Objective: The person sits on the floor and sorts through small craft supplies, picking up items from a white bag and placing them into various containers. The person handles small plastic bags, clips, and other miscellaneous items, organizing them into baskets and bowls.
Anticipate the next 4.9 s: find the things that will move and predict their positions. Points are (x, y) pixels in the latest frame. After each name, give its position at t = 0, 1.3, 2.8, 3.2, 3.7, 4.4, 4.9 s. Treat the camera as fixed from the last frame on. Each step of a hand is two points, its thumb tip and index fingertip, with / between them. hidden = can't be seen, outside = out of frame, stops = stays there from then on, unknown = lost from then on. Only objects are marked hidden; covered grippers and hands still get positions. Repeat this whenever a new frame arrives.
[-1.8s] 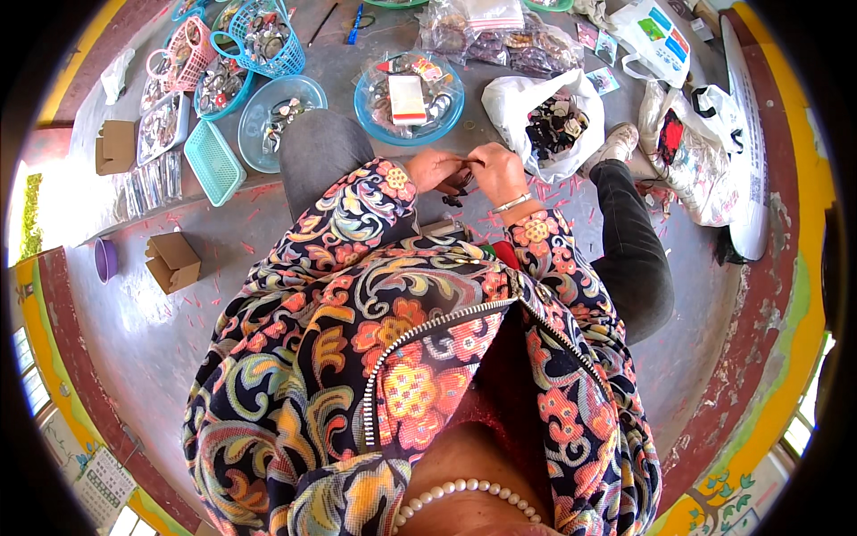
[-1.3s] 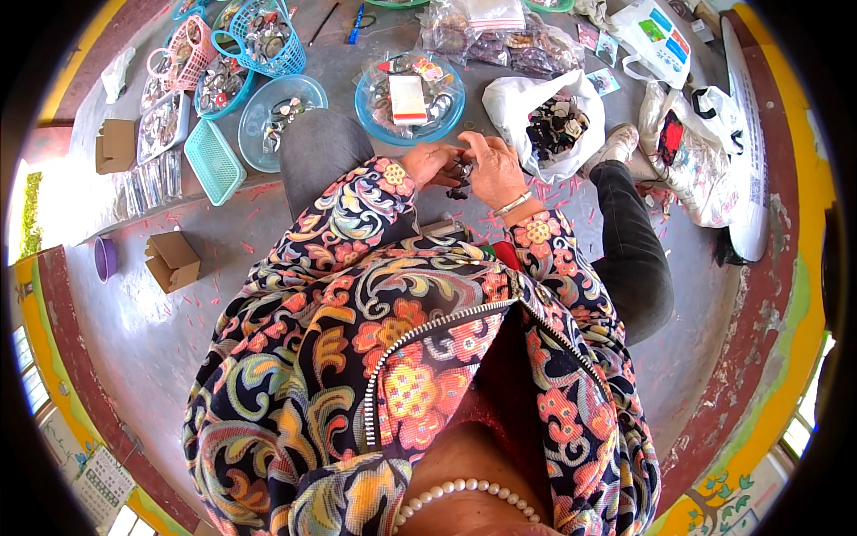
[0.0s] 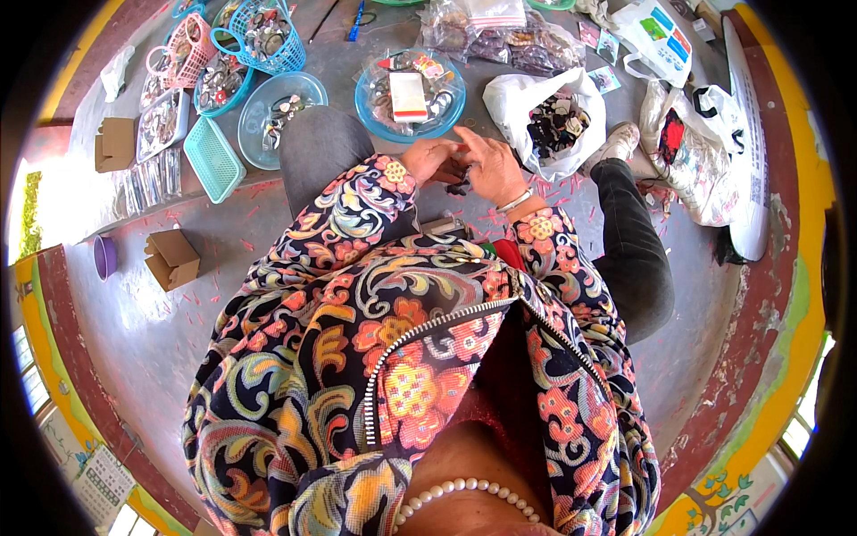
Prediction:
small clear plastic bag with dark trinket: (457, 176) (453, 173) (452, 164) (454, 158) stops
left hand: (453, 143)/(466, 151) (449, 144)/(462, 152) (449, 140)/(463, 146) (441, 132)/(455, 136) (448, 136)/(458, 139) (460, 153)/(466, 150) (452, 148)/(458, 148)
right hand: (476, 163)/(459, 130) (482, 159)/(464, 127) (480, 164)/(457, 134) (471, 156)/(473, 144) (475, 150)/(475, 153) (480, 144)/(479, 148) (483, 141)/(484, 139)

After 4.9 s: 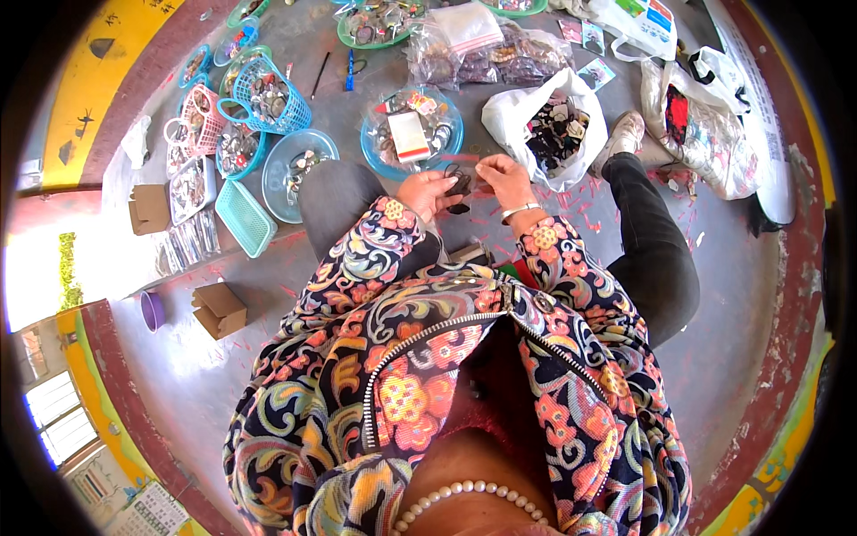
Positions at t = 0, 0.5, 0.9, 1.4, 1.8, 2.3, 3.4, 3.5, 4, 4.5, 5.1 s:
small clear plastic bag with dark trinket: (459, 185) (461, 182) (457, 177) (455, 181) (453, 163) (454, 167) (456, 177) (457, 179) (455, 190) stops
left hand: (450, 179)/(457, 177) (457, 174)/(469, 166) (451, 169)/(463, 159) (450, 172)/(459, 166) (442, 158)/(451, 154) (439, 159)/(448, 153) (450, 168)/(457, 158) (450, 169)/(457, 160) (452, 176)/(457, 166) (451, 181)/(458, 172) (451, 182)/(460, 176)
right hand: (478, 166)/(479, 164) (471, 167)/(465, 154) (467, 169)/(464, 154) (467, 173)/(462, 166) (467, 157)/(465, 153) (471, 155)/(467, 157) (467, 158)/(463, 154) (467, 159)/(463, 156) (466, 167)/(465, 164) stops

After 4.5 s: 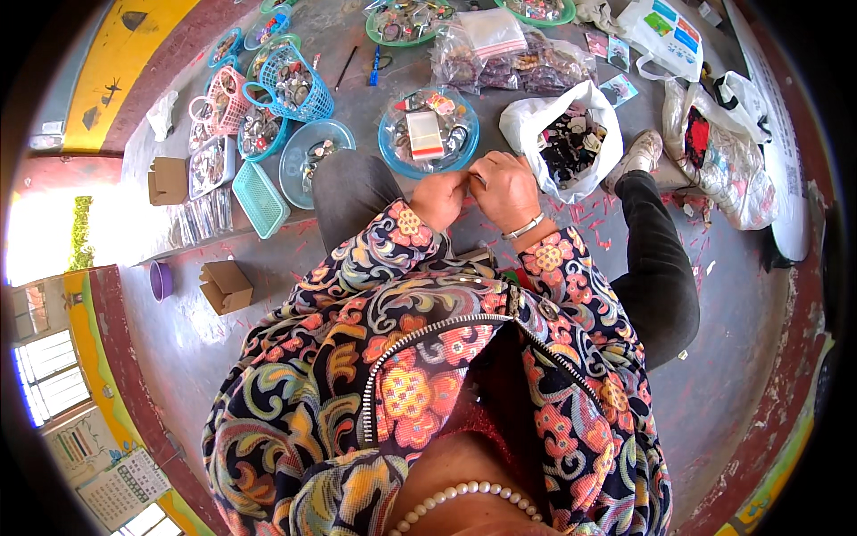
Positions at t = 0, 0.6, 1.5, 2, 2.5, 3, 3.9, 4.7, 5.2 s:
small clear plastic bag with dark trinket: (467, 196) (467, 197) (470, 191) (459, 188) (437, 177) (447, 183) (447, 180) (473, 181) (472, 194)
thin red adhesive backing strip: hidden hidden hidden (484, 168) (499, 172) (507, 215) hidden hidden hidden
left hand: (465, 183)/(473, 175) (465, 185)/(474, 179) (466, 185)/(474, 180) (457, 175)/(465, 174) (426, 159)/(434, 161) (434, 164)/(443, 165) (429, 159)/(441, 160) (458, 174)/(464, 168) (458, 173)/(467, 173)
right hand: (479, 176)/(480, 173) (479, 177)/(480, 174) (480, 175)/(480, 175) (494, 161)/(493, 164) (510, 166)/(505, 167) (512, 204)/(502, 204) (502, 188)/(496, 185) (484, 170)/(481, 171) (481, 173)/(478, 172)

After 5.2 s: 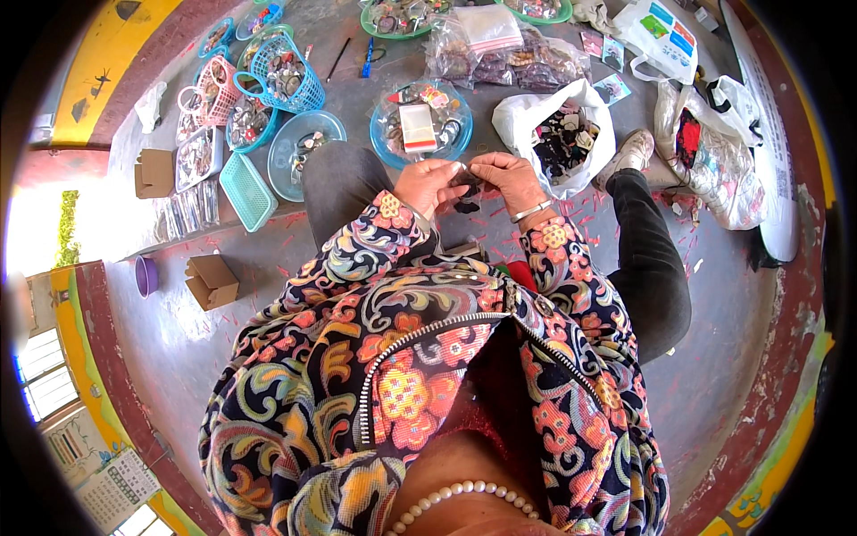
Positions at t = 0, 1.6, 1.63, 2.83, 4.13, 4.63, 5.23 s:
small clear plastic bag with dark trinket: (466, 188) (460, 179) (459, 179) (463, 181) (463, 188) (471, 164) (470, 169)
right hand: (476, 167)/(472, 165) (487, 168)/(475, 157) (489, 167)/(476, 154) (483, 159)/(480, 165) (480, 161)/(476, 165) (495, 152)/(490, 154) (488, 158)/(484, 162)

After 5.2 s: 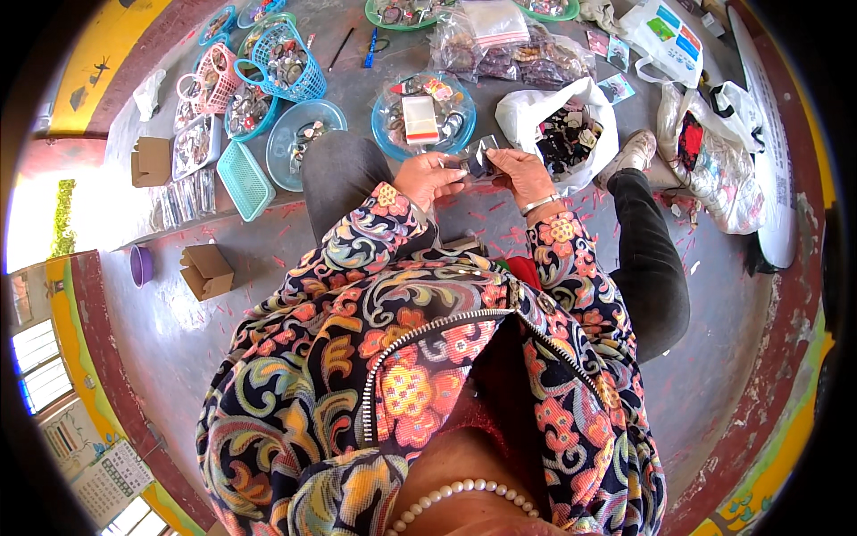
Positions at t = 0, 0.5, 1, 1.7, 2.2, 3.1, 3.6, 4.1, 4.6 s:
small clear plastic bag with dark trinket: (473, 162) (476, 166) (480, 164) (311, 124) (309, 141) hidden hidden hidden hidden
left hand: (456, 170)/(459, 164) (462, 173)/(464, 167) (461, 170)/(465, 162) (299, 133)/(302, 126) (280, 162)/(286, 162) (407, 120)/(401, 122) (388, 123)/(378, 122) (403, 122)/(402, 111) (411, 122)/(413, 118)
right hand: (492, 152)/(488, 155) (490, 157)/(486, 159) (495, 153)/(488, 151) (514, 140)/(501, 147) (512, 151)/(502, 158) (470, 207)/(464, 216) (514, 171)/(506, 175) (541, 141)/(540, 145) (560, 150)/(560, 156)

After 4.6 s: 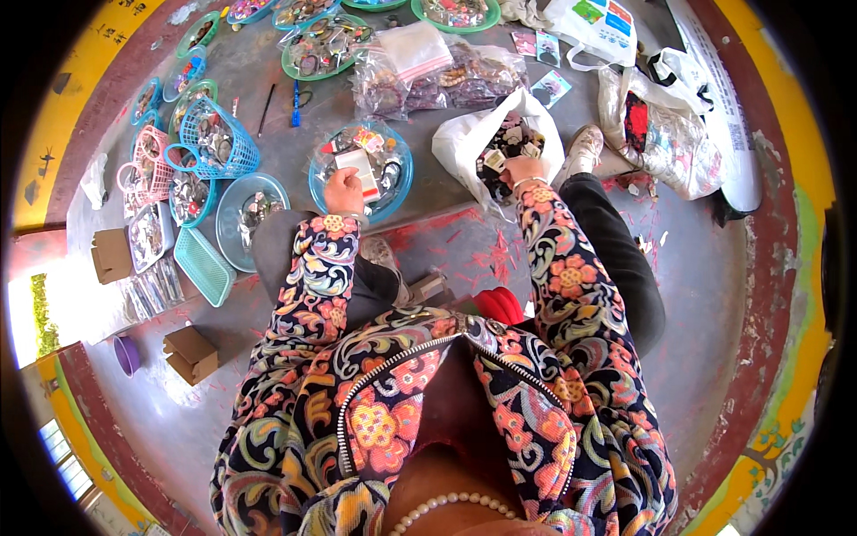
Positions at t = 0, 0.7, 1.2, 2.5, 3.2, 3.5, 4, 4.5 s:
small trinket on a cream card: (495, 161) (516, 152) (445, 196) (429, 194) (424, 197) (425, 202) (418, 195) (416, 189)
left hand: (351, 176)/(353, 171) (383, 179)/(384, 174) (436, 211)/(439, 179) (430, 213)/(428, 195) (422, 202)/(424, 190) (420, 202)/(427, 196) stops
right hand: (502, 169)/(504, 175) (533, 147)/(526, 143) (453, 175)/(446, 177) (438, 205)/(423, 177) (429, 202)/(415, 181) (429, 210)/(415, 189) (428, 206)/(420, 193) (423, 208)/(426, 197)

